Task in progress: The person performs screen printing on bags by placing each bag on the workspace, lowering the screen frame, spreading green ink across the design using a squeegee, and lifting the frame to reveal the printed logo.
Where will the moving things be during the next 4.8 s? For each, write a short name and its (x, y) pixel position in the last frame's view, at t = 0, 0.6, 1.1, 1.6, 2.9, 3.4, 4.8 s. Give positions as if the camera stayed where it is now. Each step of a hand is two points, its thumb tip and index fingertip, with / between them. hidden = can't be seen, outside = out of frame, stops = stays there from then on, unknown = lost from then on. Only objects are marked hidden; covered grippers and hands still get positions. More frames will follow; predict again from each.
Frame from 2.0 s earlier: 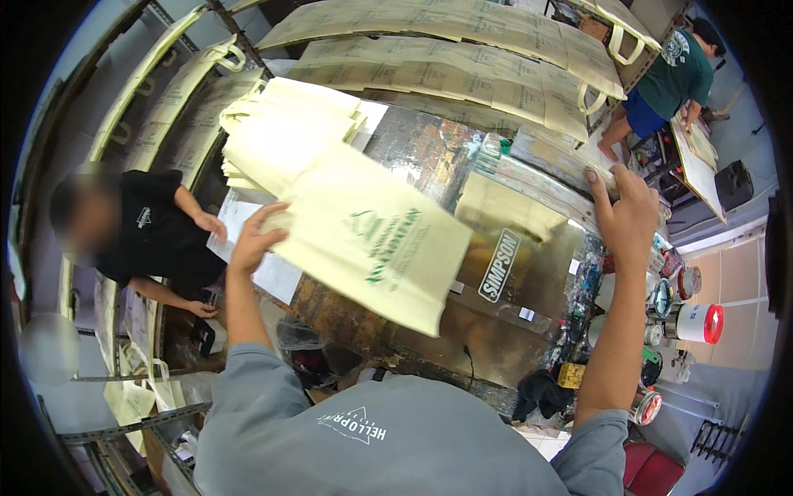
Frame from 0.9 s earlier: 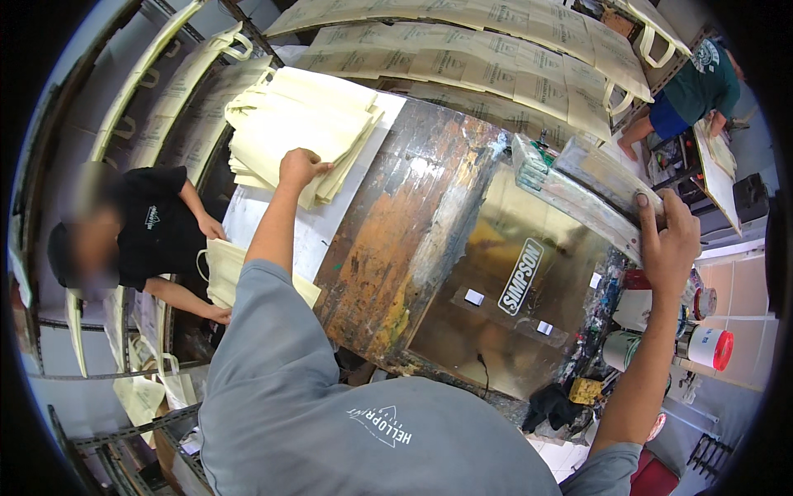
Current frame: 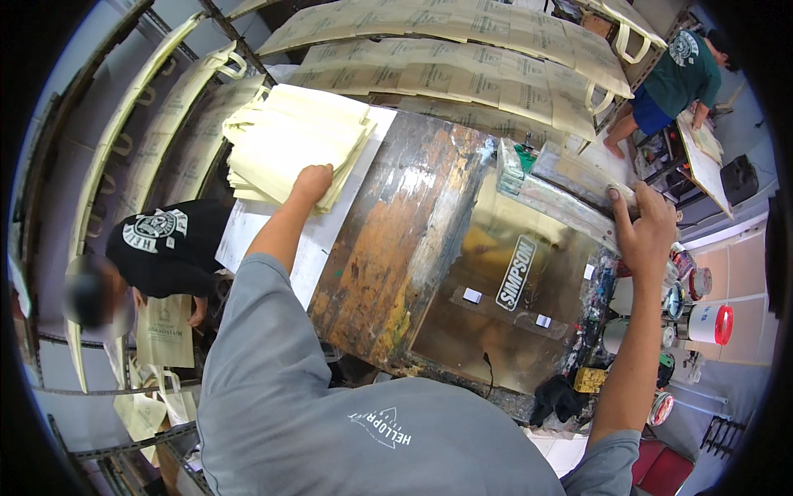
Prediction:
cream tote bag: (301, 140) (298, 92) (470, 230) (508, 258) (519, 265) (516, 263) (471, 232)
screen printing frame with green ink: (560, 203) (567, 196) (591, 212) (596, 220) (596, 217) (599, 215) (541, 246)
wooden squeegee: (585, 177) (584, 168) (603, 175) (607, 182) (609, 180) (611, 181) (537, 260)
left hand: (326, 176)/(323, 177) (292, 111)/(291, 112) (516, 254)/(519, 249) (575, 285)/(577, 275) (525, 238)/(540, 208) (530, 233)/(540, 207) (436, 267)/(473, 282)
right hand: (615, 193)/(635, 195) (612, 182)/(634, 196) (608, 178)/(631, 193) (605, 179)/(630, 192) (618, 172)/(638, 190) (617, 175)/(635, 193) (553, 286)/(567, 262)

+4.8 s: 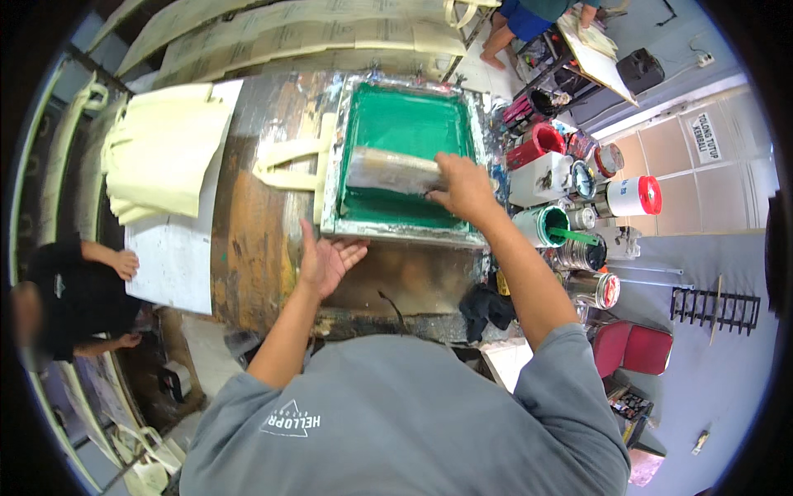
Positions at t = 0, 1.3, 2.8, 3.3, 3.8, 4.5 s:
cream tote bag: (323, 167) (323, 167) (323, 167) (323, 167) (388, 170) (222, 193)
screen printing frame with green ink: (406, 159) (405, 164) (405, 164) (416, 128) (429, 94) (436, 92)
wooden squeegee: (406, 174) (407, 98) (403, 232) (422, 132) (432, 46) (444, 54)
left hand: (300, 214)/(350, 218) (397, 121)/(381, 94) (345, 252)/(325, 221) (341, 173)/(312, 149) (318, 204)/(305, 204) (261, 189)/(234, 176)
right hand: (433, 195)/(440, 166) (422, 111)/(421, 93) (412, 252)/(414, 233) (427, 147)/(463, 137) (439, 40)/(478, 48) (444, 44)/(479, 56)

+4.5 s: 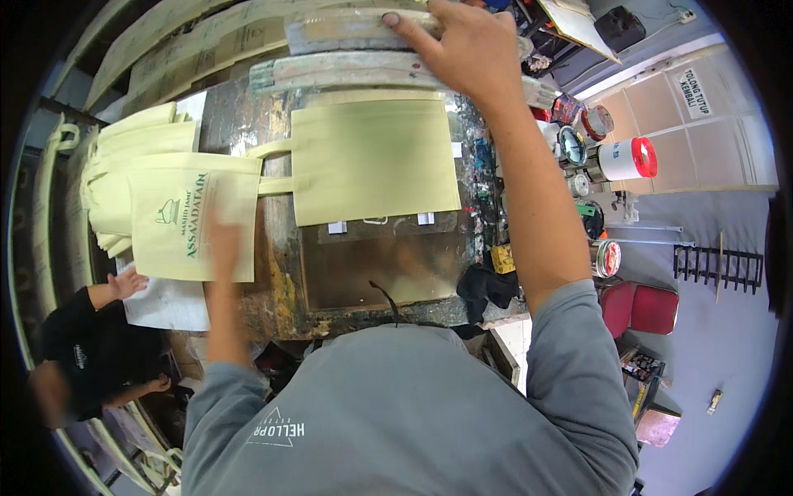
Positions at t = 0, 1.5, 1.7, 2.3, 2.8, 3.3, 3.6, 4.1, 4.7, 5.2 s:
cream tote bag: (195, 217) (143, 402) (143, 402) hidden hidden hidden hidden hidden hidden hidden
cream tote bag: (374, 161) (374, 161) (374, 161) (374, 161) (374, 161) (374, 161) (374, 161) (374, 161) (302, 150) (181, 221)
screen printing frame with green ink: (396, 73) (379, 149) (377, 152) (378, 148) (378, 148) (378, 148) (381, 148) (384, 78) (391, 61) (393, 78)
wooden squeegee: (394, 31) (382, 162) (379, 115) (379, 93) (387, 168) (385, 220) (386, 211) (380, 33) (386, 20) (390, 34)
left hand: (233, 205)/(205, 196) (286, 233)/(327, 230) (286, 233)/(330, 236) (367, 101)/(339, 95) (369, 177)/(342, 171) (345, 240)/(314, 212) (322, 245)/(303, 222) (305, 199)/(275, 196) (239, 165)/(235, 166) (186, 219)/(165, 211)
right hand: (391, 20)/(436, 27) (398, 172)/(394, 156) (392, 125)/(388, 107) (393, 109)/(387, 87) (397, 182)/(392, 159) (396, 241)/(398, 216) (382, 229)/(404, 199) (385, 25)/(436, 33) (392, 16)/(439, 25) (388, 27)/(437, 30)

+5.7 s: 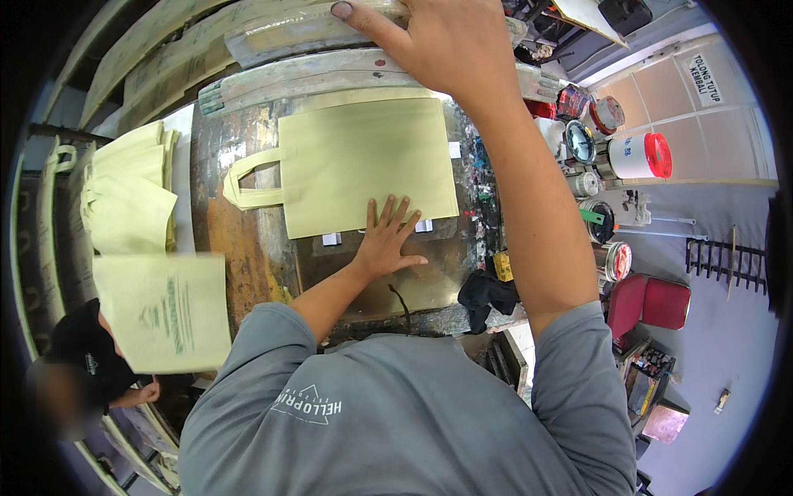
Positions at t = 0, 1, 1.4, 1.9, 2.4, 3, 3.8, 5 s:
cream tote bag: (368, 167) (289, 178) stops
cream tote bag: hidden hidden hidden hidden hidden hidden (363, 216) (366, 168)
screen printing frame with green ink: (372, 74) (372, 152) (375, 154) (375, 154) (375, 154) (375, 163) (355, 101) (371, 81)
wooden squeegee: (359, 27) (383, 198) (370, 101) (375, 94) (382, 213) (383, 223) (350, 52) (355, 35)
left hand: (426, 263)/(416, 211) (280, 245)/(323, 240) (305, 228)/(327, 256) (365, 105)/(334, 98) (374, 218)/(342, 210) (323, 254)/(299, 227) (310, 210)/(287, 210) (416, 257)/(406, 207)
right hand: (346, 11)/(416, 26) (401, 204)/(394, 188) (389, 109)/(382, 88) (390, 110)/(383, 88) (400, 220)/(393, 195) (405, 229)/(397, 211) (368, 43)/(423, 28) (363, 22)/(423, 18)

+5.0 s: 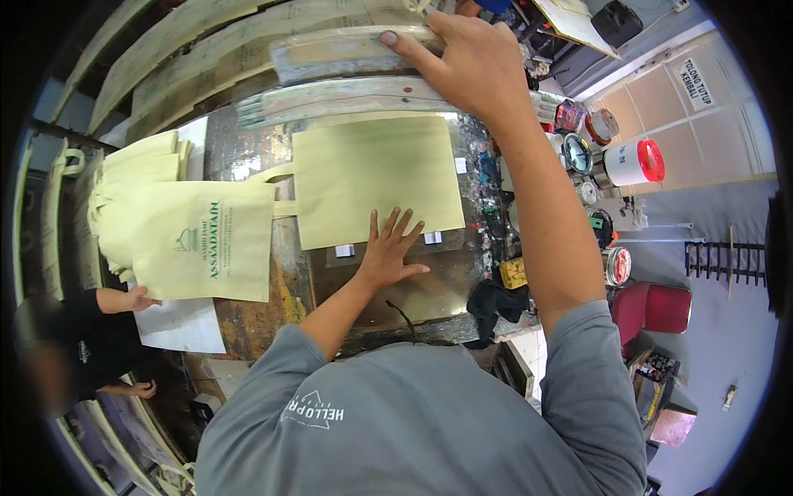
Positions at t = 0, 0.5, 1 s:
cream tote bag: (378, 181) (380, 181) (299, 191)
screen printing frame with green ink: (390, 98) (390, 99) (384, 168)
wooden squeegee: (378, 55) (380, 56) (390, 188)
left hand: (424, 268)/(415, 219) (424, 253)/(400, 202) (282, 249)/(325, 241)
right hand: (387, 44)/(438, 41) (384, 45)/(436, 44) (419, 207)/(420, 175)

